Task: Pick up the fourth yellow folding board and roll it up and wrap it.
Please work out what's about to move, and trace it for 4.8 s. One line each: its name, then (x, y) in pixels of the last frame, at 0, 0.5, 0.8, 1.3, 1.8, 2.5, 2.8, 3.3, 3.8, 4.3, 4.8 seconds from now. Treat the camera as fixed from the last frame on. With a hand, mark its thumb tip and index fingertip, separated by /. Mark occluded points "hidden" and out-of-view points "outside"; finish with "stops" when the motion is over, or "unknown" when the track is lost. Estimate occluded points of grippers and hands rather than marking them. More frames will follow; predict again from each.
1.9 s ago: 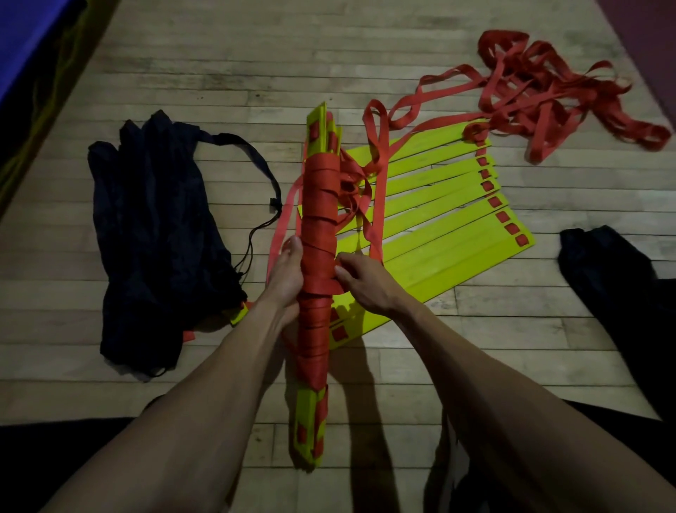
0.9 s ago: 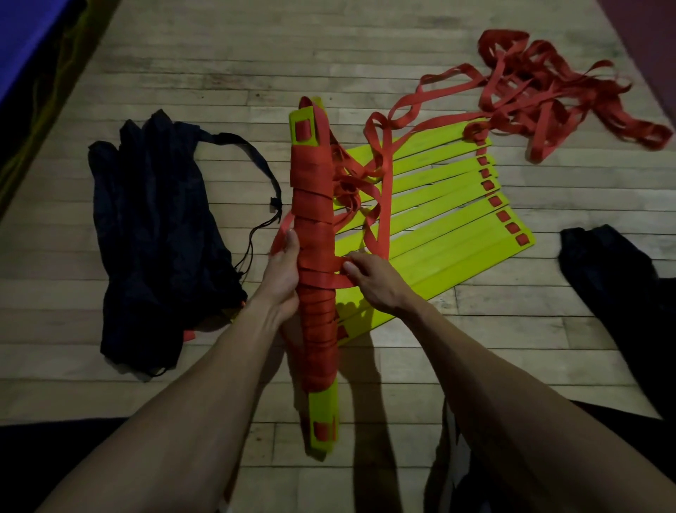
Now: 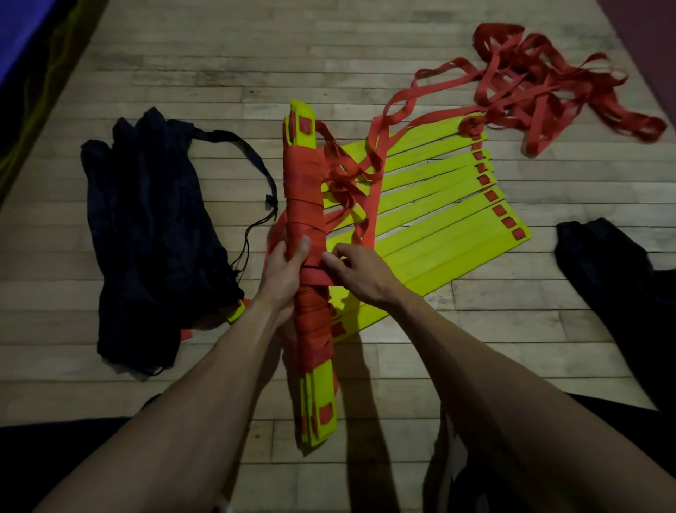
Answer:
yellow folding board bundle wrapped in red strap: (309, 267) (314, 268) (315, 267) (314, 273) (312, 263) (314, 265) (321, 264) (317, 255) (314, 253) (313, 248) (312, 268)
left hand: (309, 239)/(310, 241) (294, 235)/(314, 241) (305, 231)/(320, 240) (322, 243)/(322, 247) (290, 243)/(311, 245) (306, 232)/(321, 241) (332, 245)/(332, 249) (311, 239)/(315, 236) (292, 230)/(310, 236) (317, 236)/(310, 245) (299, 235)/(317, 249)
right hand: (322, 252)/(335, 273) (332, 246)/(338, 265) (320, 256)/(332, 269) (343, 256)/(354, 274) (328, 265)/(339, 284) (330, 258)/(340, 279) (332, 261)/(341, 281) (344, 253)/(354, 278) (328, 254)/(335, 273) (330, 266)/(348, 281) (325, 254)/(339, 266)

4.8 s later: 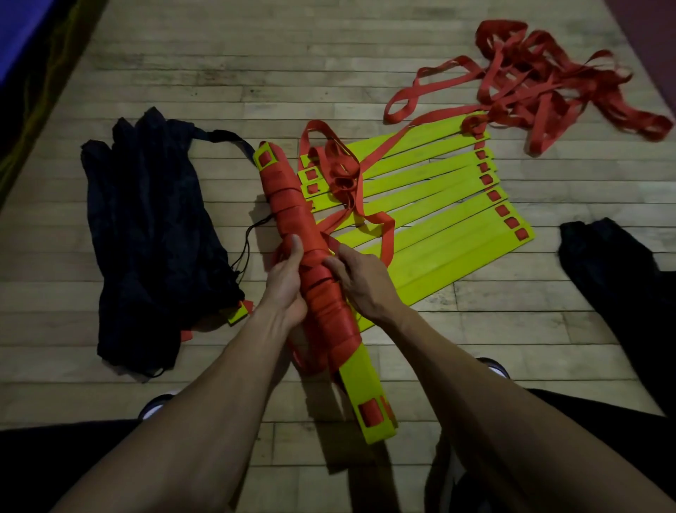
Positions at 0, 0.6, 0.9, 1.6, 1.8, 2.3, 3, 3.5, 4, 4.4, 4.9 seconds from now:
yellow folding board bundle wrapped in red strap: (313, 270) (314, 269) (324, 258) (310, 262) (308, 260) (298, 260) (301, 261) (304, 256) (293, 258) (299, 249) (317, 248)
left hand: (300, 236)/(317, 250) (298, 229)/(312, 257) (333, 249)/(342, 272) (287, 262)/(307, 273) (312, 257)/(316, 275) (297, 263)/(300, 277) (321, 265)/(322, 279) (295, 266)/(315, 270) (317, 258)/(309, 276) (298, 250)/(309, 259) (331, 251)/(303, 266)
right hand: (326, 255)/(340, 268) (331, 261)/(338, 289) (327, 261)/(335, 279) (337, 281)/(352, 288) (347, 283)/(357, 276) (331, 286)/(337, 287) (322, 278)/(331, 270) (336, 280)/(335, 283) (319, 295)/(314, 275) (336, 291)/(342, 282) (337, 310)/(335, 292)

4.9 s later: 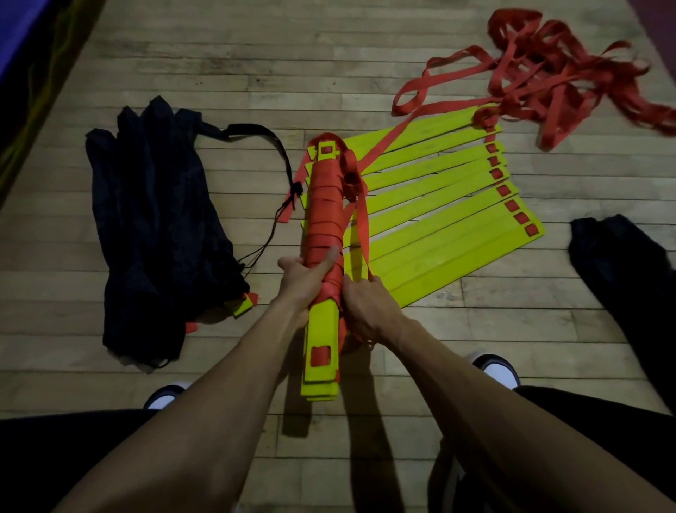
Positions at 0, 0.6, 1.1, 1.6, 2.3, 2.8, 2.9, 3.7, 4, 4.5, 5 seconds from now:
yellow folding board bundle wrapped in red strap: (324, 241) (309, 242) (308, 238) (304, 239) (309, 232) (302, 232) (308, 229) (295, 236) (289, 236) (280, 240) (267, 237)
left hand: (338, 244)/(309, 259) (320, 260)/(318, 267) (305, 238)/(314, 252) (315, 250)/(313, 262) (331, 255)/(324, 265) (323, 266)/(313, 261) (319, 265)/(319, 265) (281, 263)/(305, 275) (270, 261)/(303, 278) (297, 280)/(295, 297) (260, 275)/(282, 289)
right hand: (343, 305)/(341, 286) (327, 288)/(335, 288) (360, 281)/(361, 269) (336, 265)/(355, 291) (329, 273)/(339, 290) (348, 290)/(362, 304) (347, 285)/(358, 298) (311, 279)/(323, 295) (293, 278)/(306, 293) (315, 306)/(327, 310) (291, 299)/(302, 310)

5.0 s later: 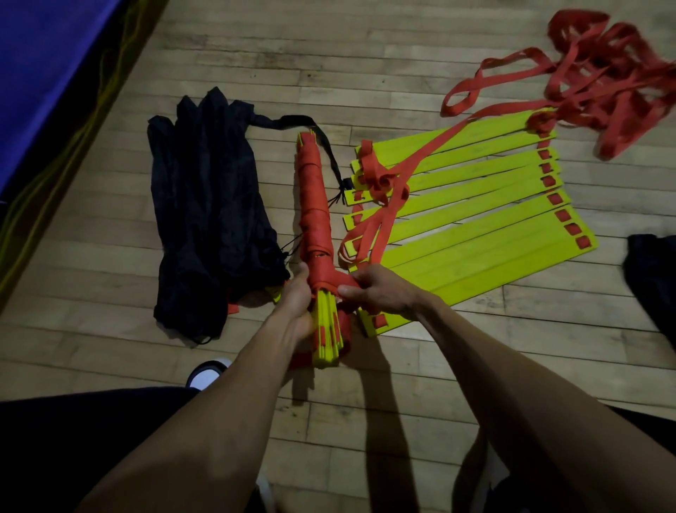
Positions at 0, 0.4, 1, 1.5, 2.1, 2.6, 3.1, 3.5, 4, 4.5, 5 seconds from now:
yellow folding board bundle wrapped in red strap: (316, 227) (320, 223) (313, 222) (314, 224) (337, 220) (322, 226) (333, 212) (321, 214) (320, 213) (317, 211) (304, 212)
left hand: (305, 264)/(323, 280) (355, 267)/(333, 274) (311, 263)/(327, 273) (343, 252)/(330, 270) (360, 273)/(345, 266) (319, 269)/(328, 284) (350, 248)/(360, 270) (326, 258)/(339, 273) (347, 249)/(356, 269) (329, 260)/(344, 266) (353, 259)/(356, 265)
right hand: (335, 289)/(345, 302) (330, 291)/(336, 297) (349, 274)/(365, 294) (332, 280)/(347, 294) (380, 287)/(385, 298) (367, 276)/(384, 297) (352, 275)/(368, 292) (364, 278)/(386, 295) (343, 273)/(363, 286) (365, 265)/(371, 265) (346, 265)/(352, 265)

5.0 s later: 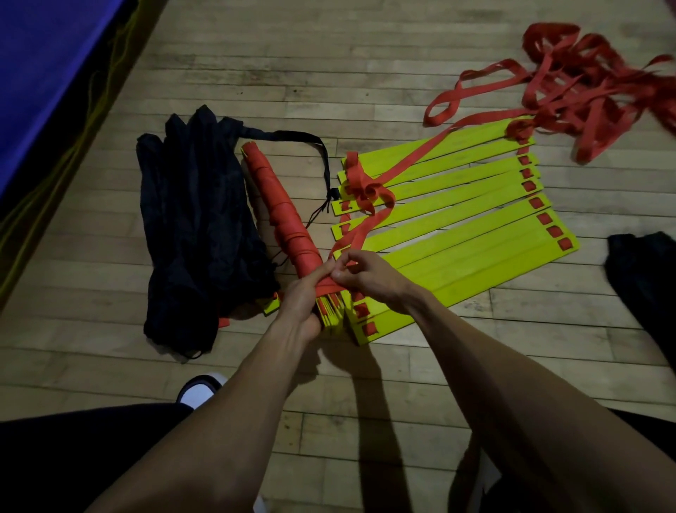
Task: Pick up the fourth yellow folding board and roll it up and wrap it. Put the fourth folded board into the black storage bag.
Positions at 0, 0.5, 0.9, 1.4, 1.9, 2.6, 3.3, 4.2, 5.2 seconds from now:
yellow folding board bundle wrapped in red strap: (289, 224) (296, 225) (344, 217) (368, 215) (421, 219) (453, 224) (454, 232) (387, 238) (376, 246)
long black storage bag: (650, 286) (650, 286) (650, 286) (650, 286) (650, 286) (650, 286) outside outside outside
left hand: (339, 268)/(342, 274) (340, 270)/(342, 267) (391, 259)/(385, 259) (448, 286)/(460, 239) (554, 262)/(551, 232) (561, 271)/(580, 251) (565, 268)/(578, 238) (493, 270)/(492, 260) (465, 280)/(479, 254)
right hand: (333, 275)/(338, 274) (349, 253)/(355, 273) (400, 253)/(410, 276) (442, 258)/(455, 262) (534, 235)/(554, 229) (565, 251)/(593, 241) (577, 287)/(579, 291) (517, 270)/(541, 275) (544, 295)/(544, 288)

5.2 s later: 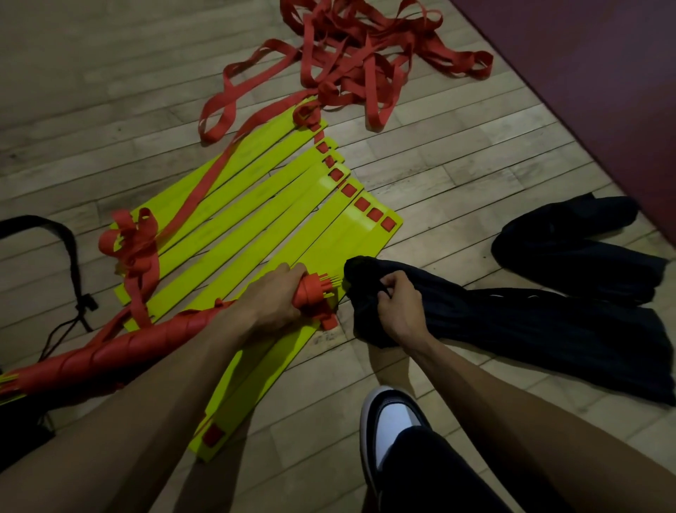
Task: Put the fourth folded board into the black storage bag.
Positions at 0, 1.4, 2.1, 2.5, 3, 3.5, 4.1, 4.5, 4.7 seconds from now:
yellow folding board bundle wrapped in red strap: (174, 333) (211, 333) (231, 326) (251, 319) (268, 307) (302, 322) (285, 319) (306, 305) (317, 310)
long black storage bag: (507, 323) (520, 319) (514, 313) (506, 298) (464, 245) (461, 260) (432, 252) (400, 197) (397, 191)
left hand: (303, 314)/(307, 276) (341, 321)/(329, 264) (331, 324)/(326, 275) (335, 300)/(335, 227) (348, 279)/(320, 251) (326, 286)/(326, 280) (292, 341)/(285, 284) (326, 314)/(301, 283) (323, 313)/(310, 294)
right hand: (384, 292)/(383, 283) (361, 282)/(354, 276) (366, 275)/(359, 264) (339, 278)/(327, 284) (358, 286)/(363, 274) (340, 296)/(339, 294) (331, 300)/(332, 299) (330, 289)/(332, 288) (338, 296)/(339, 294)

